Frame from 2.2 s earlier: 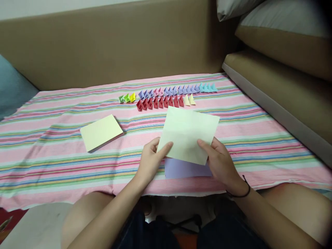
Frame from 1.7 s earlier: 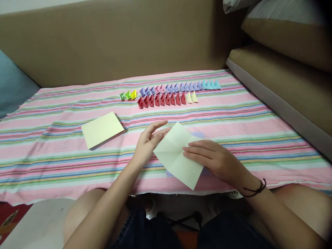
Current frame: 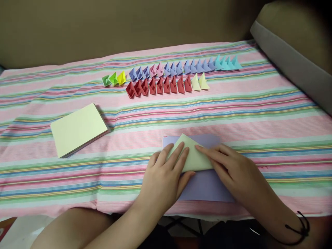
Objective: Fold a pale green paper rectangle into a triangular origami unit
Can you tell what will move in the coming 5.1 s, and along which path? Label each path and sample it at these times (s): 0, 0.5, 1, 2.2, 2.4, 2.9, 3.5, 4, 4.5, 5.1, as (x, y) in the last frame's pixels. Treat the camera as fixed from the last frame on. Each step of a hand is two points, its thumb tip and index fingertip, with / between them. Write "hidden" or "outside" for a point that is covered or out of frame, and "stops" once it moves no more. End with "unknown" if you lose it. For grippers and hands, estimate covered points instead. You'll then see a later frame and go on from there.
left hand: (192, 171)/(190, 149) (191, 169)/(188, 145) (190, 169)/(188, 145) (190, 168)/(186, 145) (190, 168)/(186, 144) (187, 164)/(187, 144) (187, 165)/(188, 145) (190, 167)/(189, 144) (186, 166)/(188, 145) (186, 166)/(188, 145)
right hand: (212, 158)/(196, 147) (212, 156)/(196, 145) (212, 157)/(195, 145) (211, 158)/(197, 142) (211, 158)/(196, 144) (214, 159)/(202, 146) (196, 164)/(191, 152) (202, 171)/(194, 157) (195, 183)/(187, 169) (222, 179)/(213, 165)

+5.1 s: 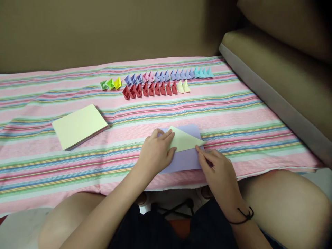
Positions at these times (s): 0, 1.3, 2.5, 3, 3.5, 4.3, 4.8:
pale green paper sheet: (179, 140) (177, 140) (171, 143) (171, 142) (171, 143) (172, 141) (176, 139)
left hand: (174, 148)/(175, 133) (167, 147)/(175, 134) (158, 135)/(160, 133) (165, 155)/(157, 146) (162, 157)/(154, 144) (168, 158)/(167, 150) (161, 150)/(164, 151)
right hand: (200, 154)/(194, 147) (177, 151)/(179, 143) (174, 147)/(179, 140) (174, 147)/(179, 139) (174, 146)/(178, 139) (177, 146)/(178, 141) (186, 148)/(184, 149)

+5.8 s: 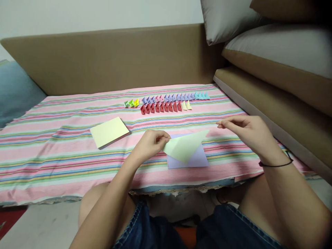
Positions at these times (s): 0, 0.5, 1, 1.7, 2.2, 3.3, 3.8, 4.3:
pale green paper sheet: (185, 146) (187, 154) (192, 153) (188, 140) (184, 141) (188, 143) (189, 143) (190, 145)
left hand: (168, 140)/(171, 144) (178, 145)/(182, 148) (176, 145)/(178, 149) (183, 139)/(180, 145) (179, 136)/(174, 143) (179, 139)/(178, 135) (177, 136)/(177, 138) (178, 141)/(180, 139)
right hand: (221, 123)/(217, 128) (193, 143)/(192, 147) (200, 143)/(198, 146) (199, 137)/(196, 132) (194, 146)/(188, 138) (198, 143)/(195, 137) (198, 140)/(193, 135) (200, 140)/(197, 138)

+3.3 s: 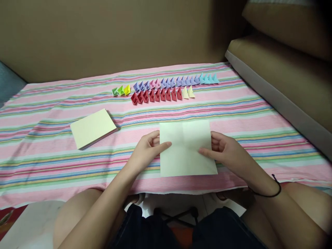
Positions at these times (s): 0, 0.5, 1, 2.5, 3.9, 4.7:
pale green paper sheet: (186, 147) (186, 148) (188, 151) (191, 152) (189, 159) (186, 153)
left hand: (174, 143)/(174, 137) (171, 139)/(171, 140) (172, 146)/(176, 141) (171, 140)/(168, 131) (165, 160)/(171, 160) (179, 162)/(177, 155)
right hand: (199, 148)/(196, 138) (200, 145)/(194, 136) (202, 145)/(198, 140) (208, 135)/(202, 127) (213, 152)/(203, 150) (198, 158)/(195, 161)

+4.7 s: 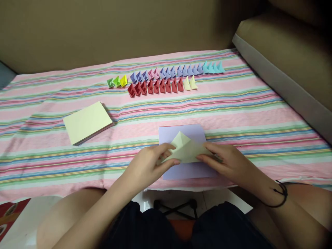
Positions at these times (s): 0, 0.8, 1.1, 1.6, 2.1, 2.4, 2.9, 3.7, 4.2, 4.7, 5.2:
left hand: (179, 160)/(176, 151) (187, 163)/(185, 143) (187, 163)/(186, 143) (187, 163)/(186, 143) (188, 164)/(185, 143) (188, 162)/(184, 141) (188, 162)/(185, 141) (183, 147)/(183, 147) (187, 160)/(183, 147) (182, 157)/(184, 145) (182, 157)/(183, 146)
right hand: (199, 155)/(196, 158) (195, 145)/(185, 142) (195, 145)/(188, 141) (195, 144)/(187, 141) (195, 145)/(187, 141) (196, 145)/(187, 141) (194, 144)/(187, 140) (203, 140)/(196, 137) (210, 168)/(200, 159) (189, 178)/(183, 163) (189, 176)/(183, 164)

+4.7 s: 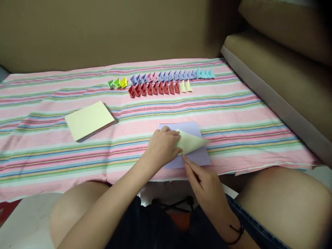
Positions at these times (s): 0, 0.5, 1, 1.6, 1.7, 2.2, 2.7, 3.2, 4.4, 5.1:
left hand: (180, 150)/(181, 140) (180, 150)/(181, 140) (181, 150)/(182, 139) (181, 150)/(182, 140) (181, 149)/(182, 139) (180, 150)/(181, 140) (180, 150)/(181, 139) (181, 150)/(181, 139) (173, 146)/(182, 139) (172, 148)/(181, 137)
right hand: (187, 166)/(182, 155) (187, 164)/(181, 156) (199, 161)/(194, 154) (210, 159)/(203, 152) (212, 160)/(205, 150) (189, 166)/(184, 157) (187, 153)/(184, 148) (188, 152)/(184, 148) (185, 152)/(184, 149) (176, 153)/(182, 149)

